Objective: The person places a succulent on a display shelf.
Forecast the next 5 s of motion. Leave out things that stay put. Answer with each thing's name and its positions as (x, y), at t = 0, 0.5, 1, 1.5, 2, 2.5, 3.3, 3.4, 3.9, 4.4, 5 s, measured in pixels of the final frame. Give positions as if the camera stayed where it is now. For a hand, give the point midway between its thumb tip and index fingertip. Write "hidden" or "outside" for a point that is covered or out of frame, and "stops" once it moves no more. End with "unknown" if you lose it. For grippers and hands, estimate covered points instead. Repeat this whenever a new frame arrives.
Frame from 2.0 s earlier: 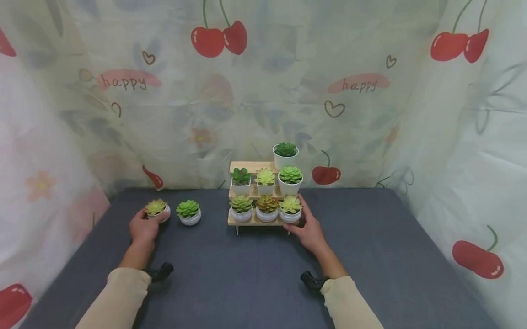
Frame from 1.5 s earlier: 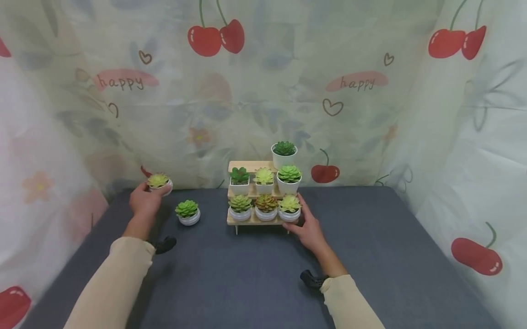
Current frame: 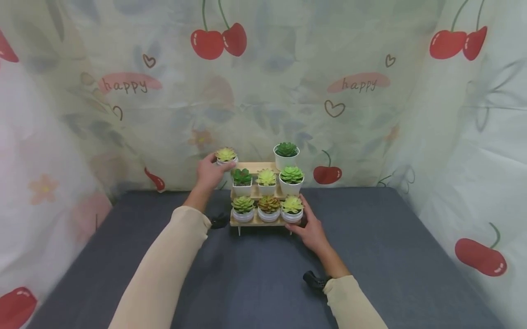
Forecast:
yellow-green succulent with pink tips in a round white pot: (226, 158) (235, 157) (236, 158) (244, 158) (253, 158) (259, 157) stops
left hand: (230, 159) (232, 159) (233, 160) (240, 161) (248, 163) (254, 164) (246, 165) (244, 166) (236, 175) (225, 184) (210, 197)

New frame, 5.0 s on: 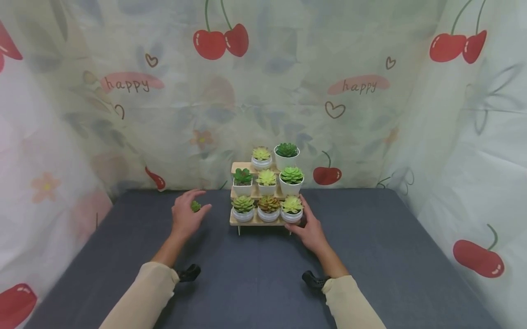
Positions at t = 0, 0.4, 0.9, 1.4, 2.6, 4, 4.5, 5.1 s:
bright green succulent in a round white pot: (194, 209) (194, 209) (194, 209) (191, 213) (191, 213) (197, 180) (209, 170) (218, 167)
left hand: (210, 197) (203, 200) (191, 201) (191, 207) (196, 211) (205, 180) (215, 170) (223, 168)

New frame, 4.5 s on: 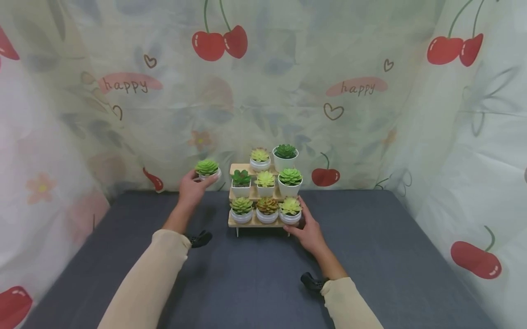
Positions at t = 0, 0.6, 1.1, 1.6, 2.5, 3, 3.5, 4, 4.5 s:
bright green succulent in a round white pot: (207, 171) (216, 167) (221, 162) (225, 160) (235, 158) (238, 158) stops
left hand: (214, 172) (221, 169) (222, 163) (226, 162) (231, 163) (233, 163) (236, 163) (232, 164) (222, 171)

